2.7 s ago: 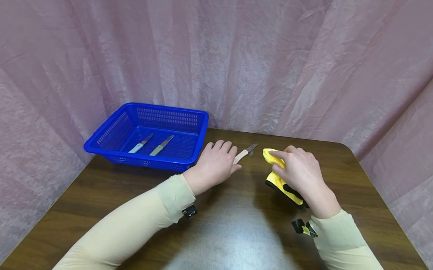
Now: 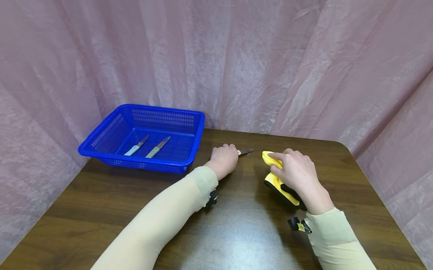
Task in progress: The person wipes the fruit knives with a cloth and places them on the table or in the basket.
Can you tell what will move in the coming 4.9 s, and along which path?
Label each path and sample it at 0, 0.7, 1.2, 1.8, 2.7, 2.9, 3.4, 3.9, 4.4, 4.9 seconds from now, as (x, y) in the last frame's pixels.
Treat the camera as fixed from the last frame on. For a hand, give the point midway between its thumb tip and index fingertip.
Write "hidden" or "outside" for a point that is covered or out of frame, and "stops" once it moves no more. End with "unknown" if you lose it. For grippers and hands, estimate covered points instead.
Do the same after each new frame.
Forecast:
cream-handled fruit knife: (239, 153) (241, 152) (236, 160) (225, 168) (218, 170) stops
yellow cloth with black trim: (280, 181) (278, 178) (275, 179) (271, 181) (260, 184) (257, 185) (249, 186) stops
left hand: (230, 155) (230, 158) (224, 164) (216, 171) (207, 173) stops
right hand: (270, 160) (268, 158) (264, 158) (259, 160) (246, 163) (243, 164) (235, 167) (233, 171) (234, 171) (236, 170)

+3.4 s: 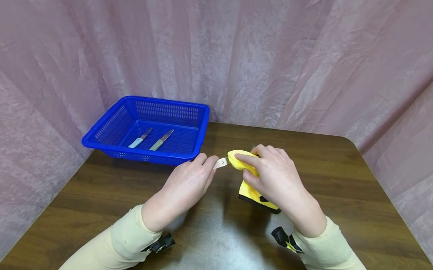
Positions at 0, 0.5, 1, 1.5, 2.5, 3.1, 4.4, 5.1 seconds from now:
yellow cloth with black trim: (256, 181) (255, 184) (255, 184) (257, 184) (264, 181) (267, 179) (262, 180) (254, 185)
right hand: (241, 162) (239, 165) (240, 166) (242, 164) (251, 160) (255, 158) (248, 159) (238, 166)

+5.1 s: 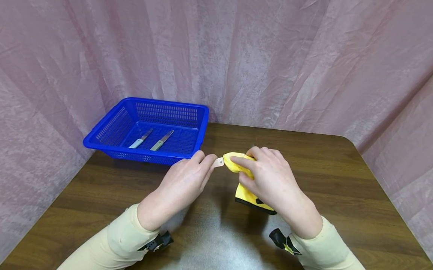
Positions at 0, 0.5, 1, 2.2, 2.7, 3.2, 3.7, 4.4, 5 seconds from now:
yellow cloth with black trim: (252, 184) (253, 184) (256, 182) (263, 179) stops
left hand: (212, 163) (213, 163) (213, 163) (210, 160) (209, 159) (207, 159) (205, 160) (200, 163) (205, 164)
right hand: (236, 165) (238, 165) (241, 162) (249, 158) (252, 157) (255, 156) (256, 154) (255, 154) (252, 155)

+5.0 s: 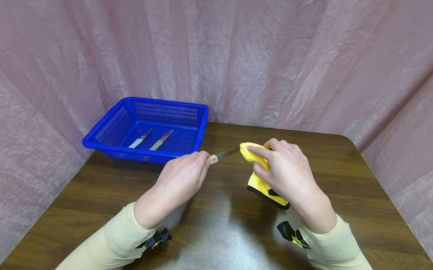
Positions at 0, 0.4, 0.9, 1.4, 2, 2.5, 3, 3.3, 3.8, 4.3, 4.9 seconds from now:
cream-handled fruit knife: (214, 159) (216, 161) (217, 162) (219, 163) (220, 166) (221, 167) (220, 167) (220, 166) stops
yellow cloth with black trim: (265, 176) (262, 178) (259, 180) (256, 182) (253, 185) (252, 186) (252, 186) (253, 185) (256, 182) (260, 180) (263, 178)
left hand: (205, 164) (207, 166) (209, 167) (210, 168) (211, 172) (212, 173) (212, 173) (212, 173) (211, 171) stops
right hand: (251, 155) (250, 157) (246, 159) (242, 162) (238, 165) (236, 167) (236, 167) (238, 165) (243, 162) (246, 159) (250, 156)

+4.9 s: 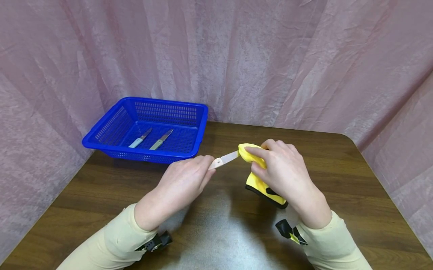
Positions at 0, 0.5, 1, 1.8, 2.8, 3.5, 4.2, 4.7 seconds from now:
cream-handled fruit knife: (219, 162) (219, 161) (217, 160) (218, 162) (220, 163) (218, 161) (218, 161) (207, 155)
yellow cloth with black trim: (263, 177) (265, 176) (267, 174) (256, 180) (255, 181) (262, 177) (268, 174) (269, 174)
left hand: (211, 167) (210, 167) (209, 166) (210, 168) (211, 169) (210, 167) (207, 165) (199, 160)
right hand: (250, 155) (253, 154) (255, 152) (242, 160) (239, 162) (249, 156) (255, 153) (256, 153)

